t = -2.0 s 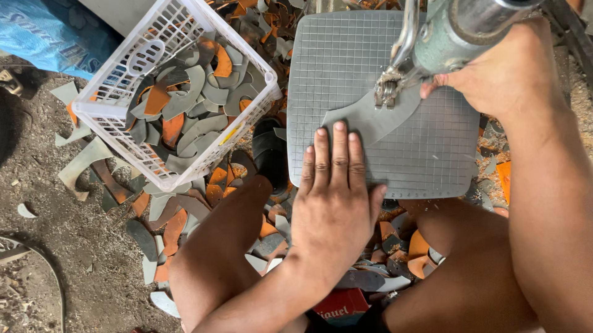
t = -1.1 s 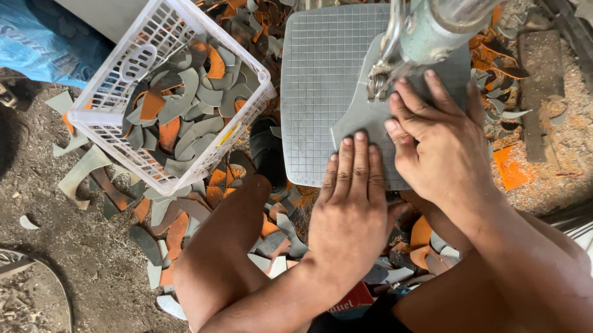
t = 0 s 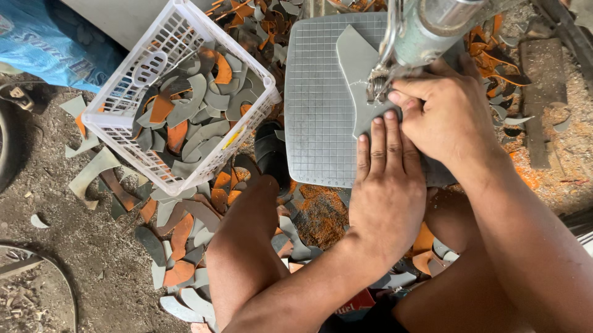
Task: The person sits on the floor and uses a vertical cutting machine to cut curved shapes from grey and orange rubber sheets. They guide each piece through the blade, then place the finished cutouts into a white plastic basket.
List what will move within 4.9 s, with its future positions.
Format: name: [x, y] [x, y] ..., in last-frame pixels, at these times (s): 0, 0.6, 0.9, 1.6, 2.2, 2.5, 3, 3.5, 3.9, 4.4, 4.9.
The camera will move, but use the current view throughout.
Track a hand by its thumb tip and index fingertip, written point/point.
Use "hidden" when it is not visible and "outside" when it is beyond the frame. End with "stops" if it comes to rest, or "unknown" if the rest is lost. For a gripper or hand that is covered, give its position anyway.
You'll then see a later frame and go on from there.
curved grey rubber sheet: [367, 83] [368, 82] [365, 78] [355, 67] [349, 61] [348, 59] [346, 53] [342, 48] [296, 56] [240, 66] [185, 76]
left hand: [409, 170]/[400, 125] [380, 193]/[353, 109] [391, 201]/[355, 107] [402, 180]/[355, 96] [403, 165]/[352, 90] [404, 160]/[352, 88] [402, 153]/[351, 85] [319, 76]/[288, 38] [201, 90]/[166, 74] [259, 107]/[228, 98] [261, 100]/[233, 88]
right hand: [400, 100]/[393, 88] [373, 149]/[390, 128] [386, 142]/[392, 121] [397, 123]/[394, 102] [397, 108]/[395, 89] [400, 101]/[398, 86] [400, 96]/[401, 82] [440, 68]/[430, 44] [425, 155]/[419, 150] [348, 252]/[345, 243] [356, 224]/[341, 219]

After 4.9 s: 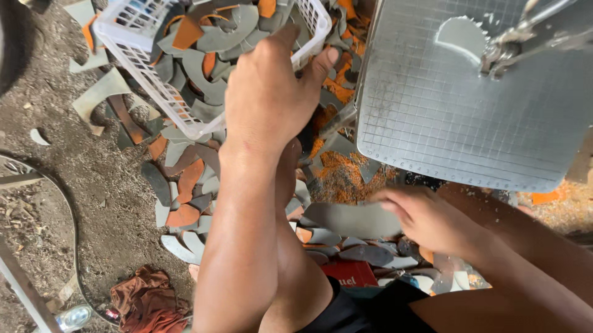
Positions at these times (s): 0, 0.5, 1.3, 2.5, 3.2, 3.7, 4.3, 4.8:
curved grey rubber sheet: [354, 220] [524, 142] [457, 112] [468, 96] [468, 91] [470, 98] [463, 80] [468, 58]
left hand: [334, 51]/[300, 30] [385, 74]/[364, 57] [423, 134]/[419, 75] [443, 119]/[417, 70] [475, 115]/[422, 80] [439, 199]/[426, 117] [472, 208]/[453, 136] [491, 199]/[479, 123]
right hand: [386, 210]/[369, 201] [493, 193]/[513, 169] [492, 150]/[484, 131] [529, 87]/[527, 70] [532, 48]/[560, 18] [508, 104]/[512, 84] [481, 110]/[499, 79] [495, 92]/[499, 68]

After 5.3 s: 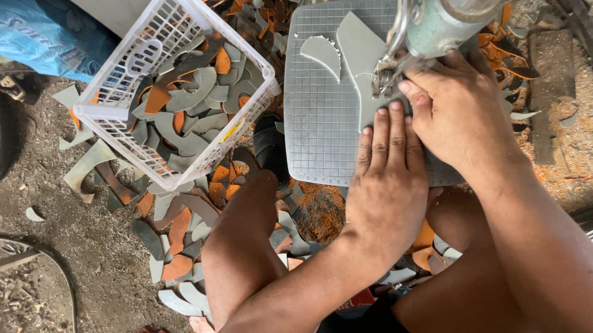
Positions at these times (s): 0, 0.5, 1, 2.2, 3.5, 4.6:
curved grey rubber sheet: [368, 74] [380, 81] [369, 75] [357, 57] [347, 43] hidden
left hand: [420, 175]/[403, 120] [347, 96]/[343, 59] [345, 128]/[349, 86] [364, 128]/[351, 85] [365, 116]/[348, 68] unknown
right hand: [408, 85]/[405, 70] [369, 158]/[392, 128] [381, 139]/[391, 126] [400, 108]/[413, 97] [402, 89]/[414, 77] [363, 250]/[356, 237]

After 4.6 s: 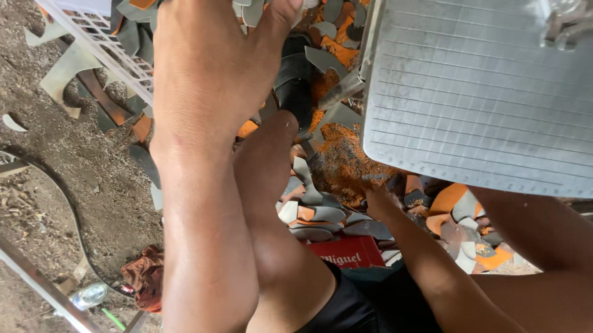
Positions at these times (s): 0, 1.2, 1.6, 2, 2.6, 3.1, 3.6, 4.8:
wavy grey rubber strip: hidden [532, 120] [525, 65] [519, 58] [506, 56] [498, 47] [493, 46] [501, 28]
right hand: [372, 208]/[366, 194] [562, 116]/outside [559, 88]/[572, 48] [567, 74]/[582, 34] [538, 87]/[590, 42] [511, 86]/[576, 55] [496, 104]/[553, 71] [481, 136]/[504, 91]

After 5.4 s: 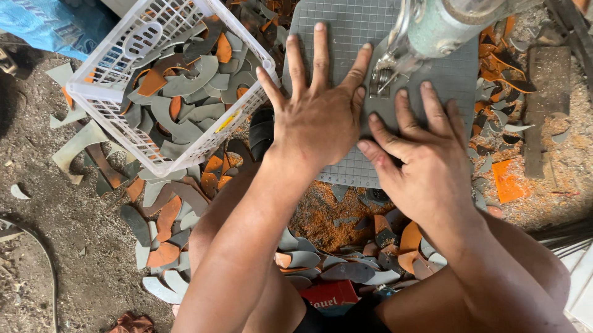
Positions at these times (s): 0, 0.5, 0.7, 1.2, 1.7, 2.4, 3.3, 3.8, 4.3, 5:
wavy grey rubber strip: [384, 95] [383, 94] [387, 98] [377, 95] [376, 82] [380, 64] [212, 52] [212, 52] hidden hidden
left hand: [359, 89]/[366, 45] [361, 74]/[368, 31] [362, 83]/[355, 36] [391, 151]/[357, 105] [381, 129]/[355, 83] [379, 114]/[358, 65] [189, 87]/[140, 56] [275, 110]/[259, 97] [291, 128]/[267, 101] [288, 136]/[276, 101]
right hand: [360, 151]/[372, 124] [349, 138]/[361, 110] [363, 144]/[375, 107] [396, 123]/[398, 86] [395, 116]/[403, 78] [396, 106]/[408, 73] [481, 106]/[524, 63] [397, 177]/[396, 162] [360, 234]/[354, 218] [368, 236]/[358, 225]

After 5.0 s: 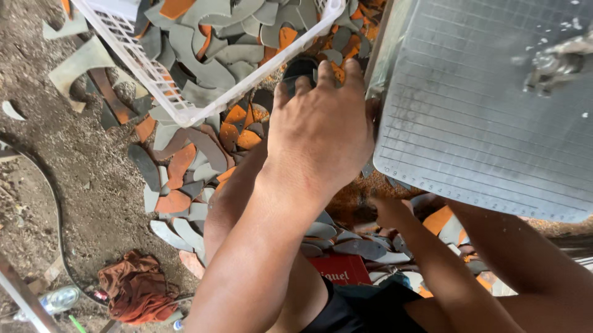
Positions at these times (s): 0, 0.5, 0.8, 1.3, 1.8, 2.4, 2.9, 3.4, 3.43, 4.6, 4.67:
curved grey-green rubber strip: hidden hidden hidden [573, 160] [489, 133] [480, 108] [483, 101] [498, 97] [498, 98] [492, 106] [491, 105]
left hand: [354, 108]/[343, 59] [353, 102]/[340, 59] [362, 83]/[338, 58] [421, 75]/[401, 64] [449, 162]/[467, 117] [444, 115]/[454, 63] [451, 113]/[455, 61] [475, 122]/[456, 90] [478, 122]/[458, 90] [448, 186]/[444, 121] [448, 190]/[442, 129]
right hand: [382, 220]/[373, 207] [377, 220]/[366, 206] [379, 222]/[359, 191] outside [492, 167]/[538, 125] [514, 147]/[517, 123] [528, 123]/[518, 108] [552, 89]/[546, 75] [553, 88]/[549, 72] [526, 122]/[545, 89] [494, 145]/[516, 110]

